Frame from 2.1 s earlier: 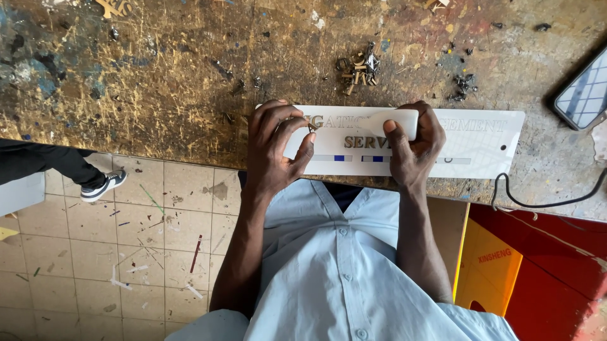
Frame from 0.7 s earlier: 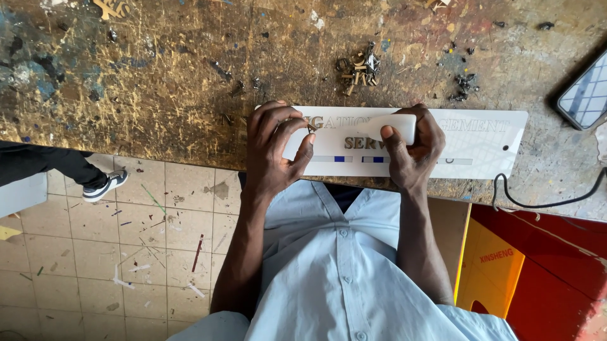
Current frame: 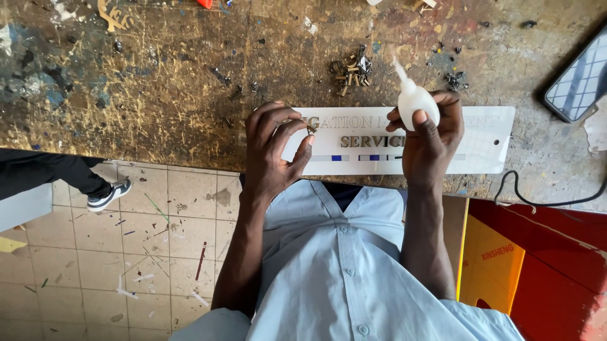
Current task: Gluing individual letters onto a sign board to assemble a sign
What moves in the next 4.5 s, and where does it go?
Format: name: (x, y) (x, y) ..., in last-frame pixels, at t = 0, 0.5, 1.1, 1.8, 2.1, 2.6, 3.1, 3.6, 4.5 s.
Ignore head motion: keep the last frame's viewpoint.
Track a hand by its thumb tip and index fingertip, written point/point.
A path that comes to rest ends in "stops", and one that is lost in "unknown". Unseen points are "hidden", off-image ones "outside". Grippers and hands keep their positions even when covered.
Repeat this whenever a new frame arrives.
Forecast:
translucent white glue bottle: (416, 104) (406, 63) stops
small gold letter A: (310, 129) (322, 130) (328, 140) (341, 153) (339, 155) (329, 139) (328, 127) stops
left hand: (311, 136)/(306, 127) (321, 136)/(316, 125) (324, 144)/(323, 136) (339, 158)/(340, 149) (333, 161)/(337, 151) (325, 143)/(327, 135) (321, 132)/(325, 123) stops
right hand: (423, 113)/(428, 100) (389, 70)/(410, 47) (416, 115)/(428, 108) (350, 156)/(345, 154) (347, 161)/(343, 159) (337, 142)/(336, 141) (335, 131)/(334, 130) stops

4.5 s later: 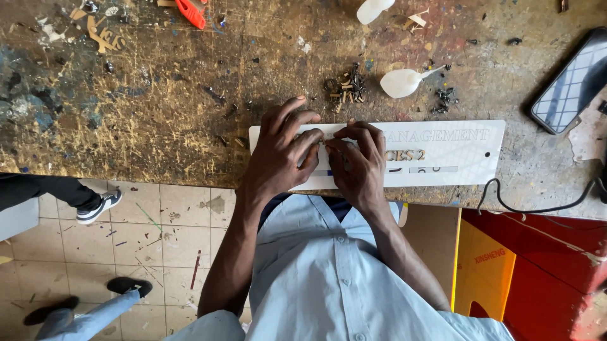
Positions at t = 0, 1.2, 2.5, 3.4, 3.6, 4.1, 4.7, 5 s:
left hand: (315, 145)/(321, 136) (317, 144)/(321, 135) (315, 147)/(321, 136) (316, 145)/(320, 137) (316, 145)/(321, 135) (316, 144)/(322, 134) (300, 144)/(308, 134) (296, 147)/(302, 139)

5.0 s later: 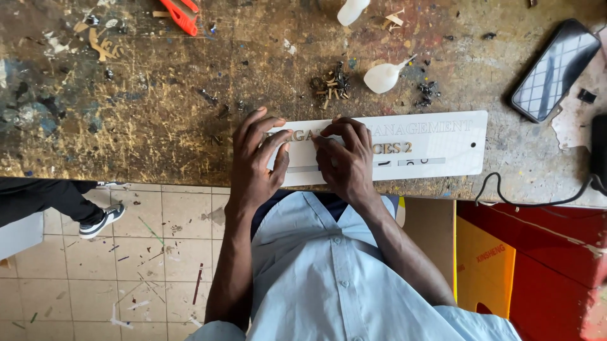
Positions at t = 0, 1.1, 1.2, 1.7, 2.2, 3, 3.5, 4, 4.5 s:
small gold letter I: hidden hidden hidden hidden hidden (208, 145) (255, 149) (287, 153) (273, 153)
left hand: (285, 143)/(290, 134) (290, 141)/(298, 135) (284, 143)/(292, 136) (214, 154)/(210, 141) (216, 147)/(213, 134) (211, 146)/(204, 133) (261, 153)/(249, 134) (290, 159)/(287, 142) (273, 158)/(273, 145)
right hand: (321, 143)/(313, 141) (322, 141)/(315, 137) (323, 141)/(316, 137) (321, 143)/(315, 137) (257, 154)/(247, 145) (239, 149)/(237, 140) (300, 163)/(296, 154) (306, 158)/(300, 153) (298, 167)/(293, 162)

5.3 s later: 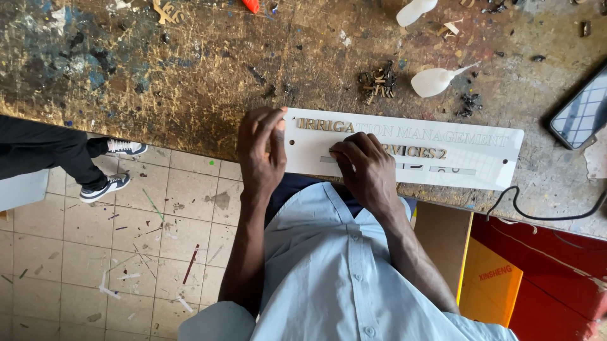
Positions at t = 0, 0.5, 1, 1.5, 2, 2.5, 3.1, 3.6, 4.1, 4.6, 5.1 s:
translucent white glue bottle: (432, 81) (432, 81) (432, 81) (432, 81) (432, 81) (432, 81) (432, 81) (432, 81) (432, 81) (432, 81) (450, 92)
small gold letter N: hidden hidden hidden hidden hidden (330, 137) (384, 141) (367, 155) (352, 155) stops
left hand: (279, 123)/(284, 109) (273, 100)/(274, 88) (267, 99)/(276, 94) (341, 139)/(343, 132) (311, 133)/(313, 117) (332, 143)/(328, 115) (332, 142)/(335, 129) (341, 152)/(339, 145) (339, 153)/(340, 147) (345, 153)/(349, 145) (350, 148)/(352, 132)
right hand: (334, 150)/(335, 151) (357, 143)/(350, 137) (404, 133)/(405, 126) (344, 149)/(348, 135) (351, 154)/(348, 144) (355, 151)/(351, 134) (389, 145)/(391, 132) (370, 155)/(370, 147) (358, 156)/(354, 150) (434, 103)/(469, 86) (437, 99)/(464, 66)

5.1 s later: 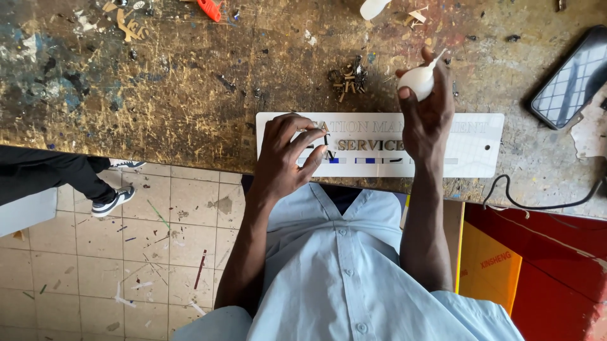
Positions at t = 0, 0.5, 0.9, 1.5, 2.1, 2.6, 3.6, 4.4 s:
translucent white glue bottle: (417, 81) (437, 107) (405, 113) (394, 112) (393, 113) (392, 114) stops
small gold letter T: (325, 139) (324, 125) (323, 121) stops
left hand: (323, 147)/(323, 131) (319, 132)/(321, 121) (320, 127)/(319, 117) stops
right hand: (405, 91)/(429, 54) (437, 113)/(442, 95) (413, 109)/(414, 100) (390, 109)/(389, 110) (389, 111)/(391, 112) (389, 113)/(391, 114) (387, 116)/(390, 118) (389, 116)/(390, 120)

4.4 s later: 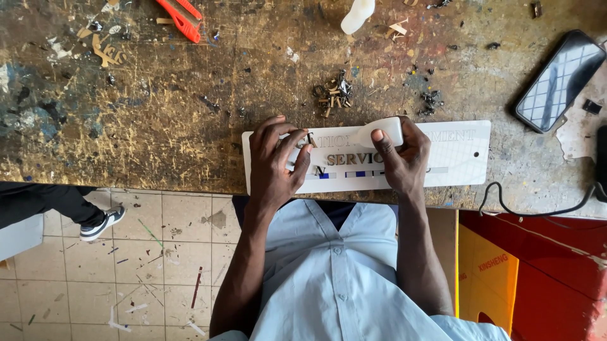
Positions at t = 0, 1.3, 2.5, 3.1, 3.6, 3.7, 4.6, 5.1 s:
translucent white glue bottle: (379, 133) (381, 134) (407, 116) (392, 92) (385, 89) stops
small gold letter T: (309, 138) (311, 139) (313, 139) (319, 140) (320, 139) stops
left hand: (307, 146)/(306, 133) (308, 146)/(307, 133) (309, 146)/(309, 135) (316, 148)/(317, 136) (319, 147)/(320, 135) (323, 146)/(324, 134) (322, 150)/(321, 137) (320, 150)/(320, 139)
right hand: (376, 132)/(378, 134) (376, 135)/(380, 128) (403, 120)/(407, 110) (373, 97)/(388, 77) (390, 120)/(393, 109) (346, 137)/(345, 131) (333, 139)/(329, 137) (332, 138)/(327, 137)

